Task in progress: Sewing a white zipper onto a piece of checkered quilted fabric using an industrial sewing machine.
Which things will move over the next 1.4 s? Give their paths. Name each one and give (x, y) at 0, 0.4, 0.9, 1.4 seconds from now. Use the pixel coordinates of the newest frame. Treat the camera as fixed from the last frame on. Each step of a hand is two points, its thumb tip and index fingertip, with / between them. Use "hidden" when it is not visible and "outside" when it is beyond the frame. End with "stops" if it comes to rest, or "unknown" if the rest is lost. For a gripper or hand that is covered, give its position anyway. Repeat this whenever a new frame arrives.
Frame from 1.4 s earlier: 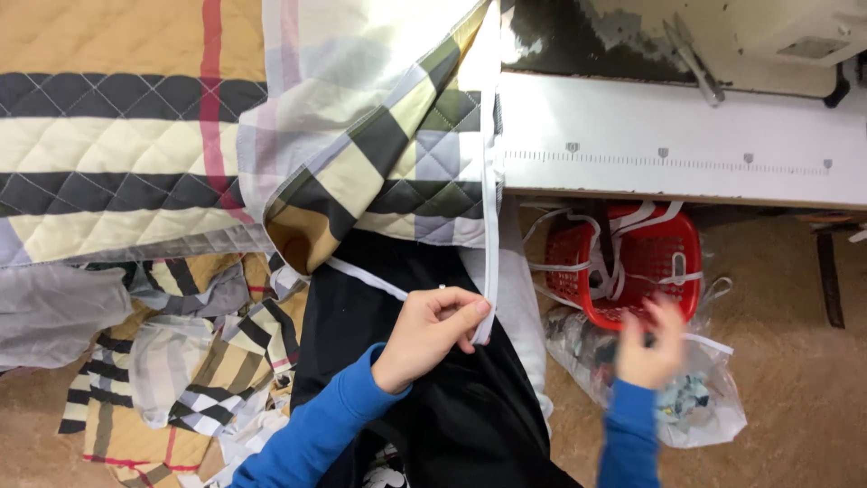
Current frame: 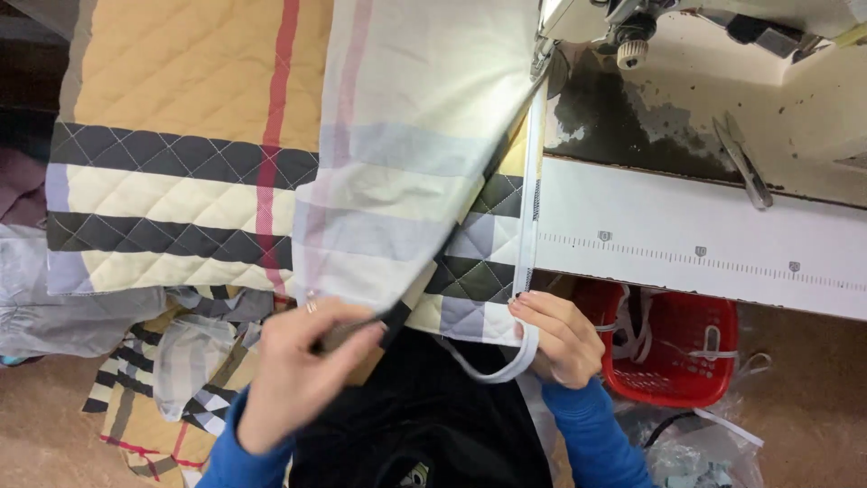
checkered quilted fabric with pale lining panel: (318, 169) (335, 160) (333, 148) (329, 120)
left hand: (379, 331)/(377, 324) (521, 346)/(514, 337) (523, 374)/(492, 340) (540, 52)/(522, 3)
right hand: (511, 321)/(520, 320) (527, 329)/(521, 330) (508, 324)/(509, 318) (503, 306)/(495, 312)

